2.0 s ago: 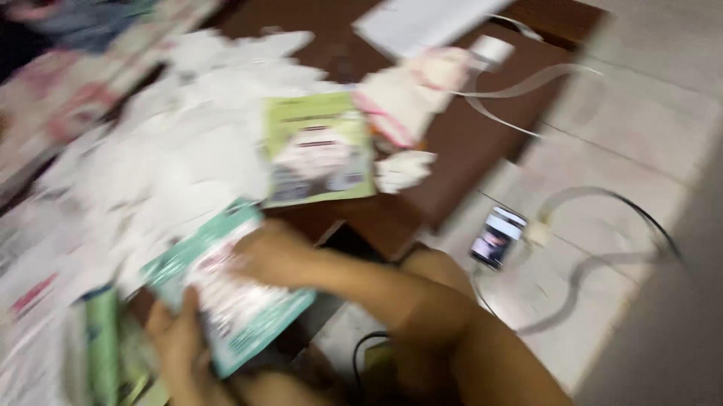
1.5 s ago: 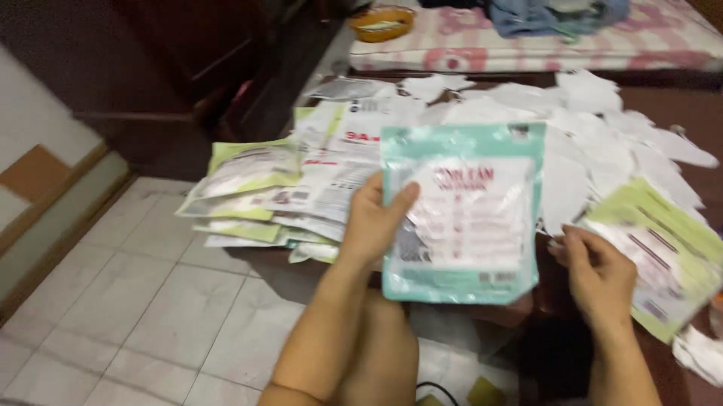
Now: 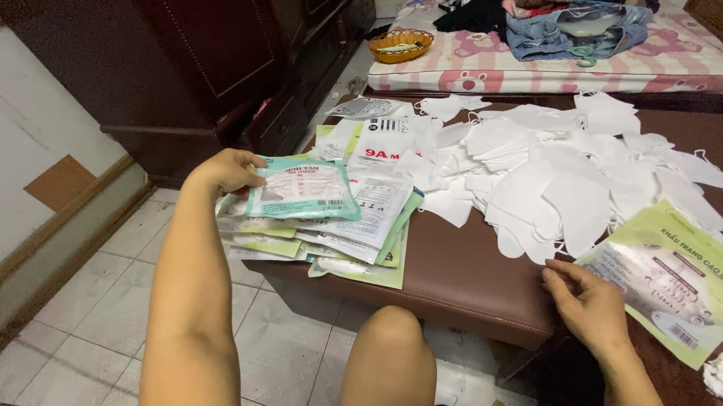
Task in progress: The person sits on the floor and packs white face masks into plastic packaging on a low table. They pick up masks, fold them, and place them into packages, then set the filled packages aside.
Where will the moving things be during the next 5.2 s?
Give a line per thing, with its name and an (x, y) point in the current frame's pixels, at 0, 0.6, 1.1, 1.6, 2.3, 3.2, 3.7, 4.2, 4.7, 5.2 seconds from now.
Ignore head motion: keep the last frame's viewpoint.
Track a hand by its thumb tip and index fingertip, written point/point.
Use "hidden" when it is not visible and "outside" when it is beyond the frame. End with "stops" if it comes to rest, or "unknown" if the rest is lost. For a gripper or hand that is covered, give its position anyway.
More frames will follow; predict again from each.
teal mask package: (303, 188) (295, 207) stops
stack of white face masks: hidden hidden hidden hidden (478, 193) (457, 207) (470, 220) (493, 231) (506, 229) (491, 230)
left hand: (263, 181)/(265, 168) (263, 194)/(268, 172) (331, 133)/(323, 101) (511, 221)/(509, 213) (475, 194)/(482, 202) (449, 202)/(453, 187) (462, 199)/(454, 199) (478, 202)/(487, 205) (472, 202)/(484, 201) (497, 211)/(491, 205)
right hand: (548, 276)/(547, 267) (542, 278)/(541, 268) (535, 277)/(535, 268) (559, 230)/(575, 210) (454, 224)/(458, 210) (505, 218)/(501, 199) (510, 224)/(519, 213) (514, 225)/(563, 214) (559, 231)/(559, 231) (511, 231)/(511, 240)

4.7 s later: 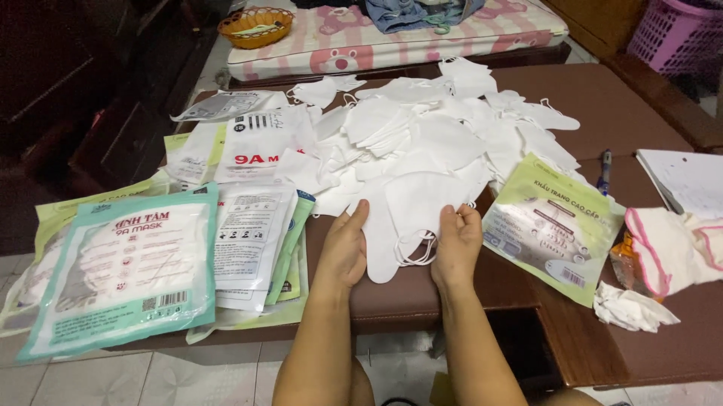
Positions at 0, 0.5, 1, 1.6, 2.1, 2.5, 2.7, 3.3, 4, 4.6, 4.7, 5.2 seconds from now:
stack of white face masks: (404, 220) (390, 226) (361, 228) (349, 218) (359, 216) (363, 217) (358, 219) (358, 216) (397, 236) (382, 230) stops
left hand: (363, 201)/(376, 196) (390, 206)/(384, 199) (341, 218)/(358, 208) (342, 200)/(345, 199) (348, 206)/(351, 206) (352, 205)/(356, 203) (349, 205)/(353, 204) (348, 203)/(347, 200) (371, 204)/(377, 206) (369, 210)/(370, 209) stops
right hand: (453, 208)/(453, 208) (410, 221)/(412, 229) (417, 192)/(433, 172) (464, 163)/(467, 163) (438, 181)/(451, 170) (439, 185)/(443, 181) (426, 201)/(426, 200) (463, 185)/(481, 172) (423, 195)/(430, 194) (440, 186)/(472, 159) (453, 179)/(474, 158) (466, 163)/(468, 161)

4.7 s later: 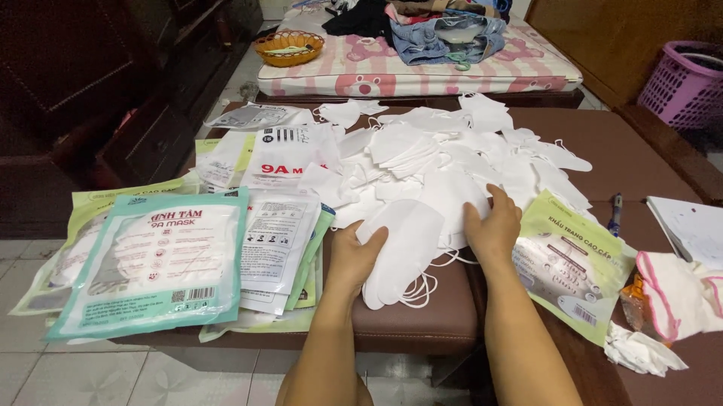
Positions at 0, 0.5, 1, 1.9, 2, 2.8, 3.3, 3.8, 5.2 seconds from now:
stack of white face masks: (400, 248) (396, 247) (389, 236) (395, 240) (395, 239) (385, 229) (377, 224) (385, 231) (380, 223)
left hand: (388, 227)/(388, 227) (389, 223)/(388, 223) (373, 221)/(371, 219) (384, 222)/(383, 219) (385, 222)/(383, 220) (367, 213)/(364, 208) (353, 209)/(354, 203) (373, 214)/(371, 213) (347, 201)/(345, 194)
right hand: (469, 207)/(490, 189) (484, 192)/(486, 190) (445, 213)/(464, 196) (457, 199)/(453, 205) (448, 200)/(449, 204) (465, 208)/(470, 203) (398, 245)/(403, 218) (475, 197)/(476, 191) (433, 224)/(440, 208)

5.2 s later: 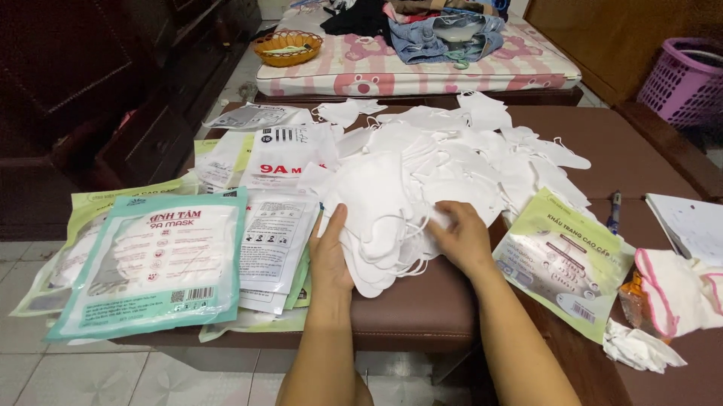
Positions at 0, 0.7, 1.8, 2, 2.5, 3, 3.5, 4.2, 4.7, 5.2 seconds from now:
stack of white face masks: (376, 223) (374, 221) (367, 216) (374, 215) (369, 183) (377, 200) (385, 225) (376, 208) (377, 213) (392, 229)
white face mask: hidden hidden hidden hidden hidden hidden hidden (456, 217) (470, 180) (392, 208)
left hand: (342, 201)/(341, 194) (350, 196)/(346, 192) (342, 196)/(344, 191) (368, 207)/(357, 202) (365, 174)/(351, 171) (372, 189)/(366, 189) (381, 201)/(378, 197) (369, 196)/(360, 189) (372, 200)/(358, 195) (385, 205)/(368, 194)
right hand: (430, 224)/(437, 207) (420, 233)/(431, 200) (400, 183)/(404, 159) (407, 178)/(411, 159) (442, 209)/(440, 196) (451, 208)/(451, 196) (430, 201)/(431, 197) (460, 211)/(465, 197) (501, 159)/(501, 151) (419, 179)/(416, 178)

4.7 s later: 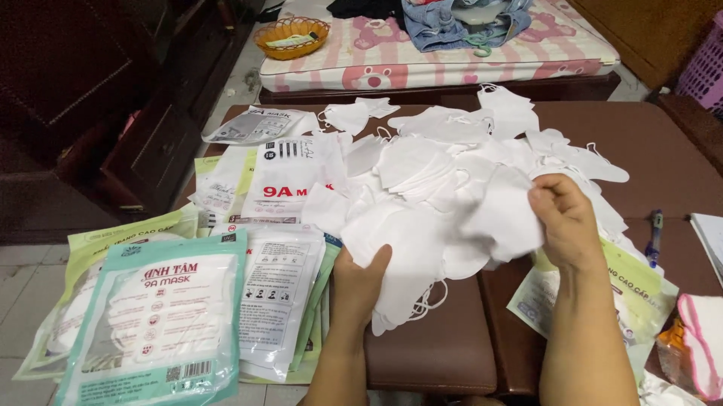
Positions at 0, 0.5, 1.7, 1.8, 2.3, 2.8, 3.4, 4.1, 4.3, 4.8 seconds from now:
stack of white face masks: (394, 257) (410, 272) (393, 259) (390, 259) stops
white face mask: (497, 214) (410, 248) hidden hidden hidden hidden hidden hidden hidden hidden
white face mask: hidden hidden hidden hidden hidden hidden hidden (481, 241) (477, 245) (500, 212)
left hand: (389, 245)/(373, 232) (403, 252)/(384, 232) (379, 240)/(362, 221) (376, 241)/(359, 221) (377, 238)/(355, 220) (377, 239)/(356, 220) (380, 239)/(355, 218) (382, 239)/(362, 220) stops
right hand: (534, 193)/(535, 183) (440, 213)/(437, 210) (513, 192)/(508, 185) (507, 188)/(504, 185) (460, 229)/(475, 196) (507, 193)/(519, 178) (473, 210)/(478, 191) (509, 190)/(511, 183) (462, 227)/(483, 201) (516, 192)/(526, 191)

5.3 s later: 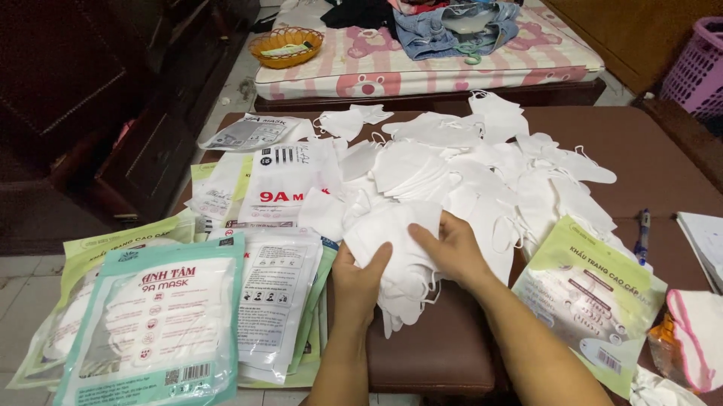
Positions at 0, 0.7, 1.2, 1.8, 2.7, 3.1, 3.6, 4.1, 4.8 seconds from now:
stack of white face masks: (394, 257) (389, 250) (393, 240) (395, 246) (419, 251) (406, 262) (406, 262) (395, 256) (410, 265)
left hand: (391, 244)/(372, 226) (383, 243)/(364, 224) (364, 232)/(356, 217) (389, 243)/(357, 219) (411, 250)/(399, 229) (386, 250)/(392, 245) (404, 254)/(382, 229) (387, 248)/(349, 221) (386, 271)/(393, 221)
right hand: (407, 224)/(412, 220) (492, 194)/(508, 187) (424, 210)/(442, 206) (471, 184)/(465, 188) (445, 228)/(439, 191) (467, 205)/(465, 195) (433, 268)/(415, 238) (466, 248)/(456, 211) (485, 200)/(486, 181)

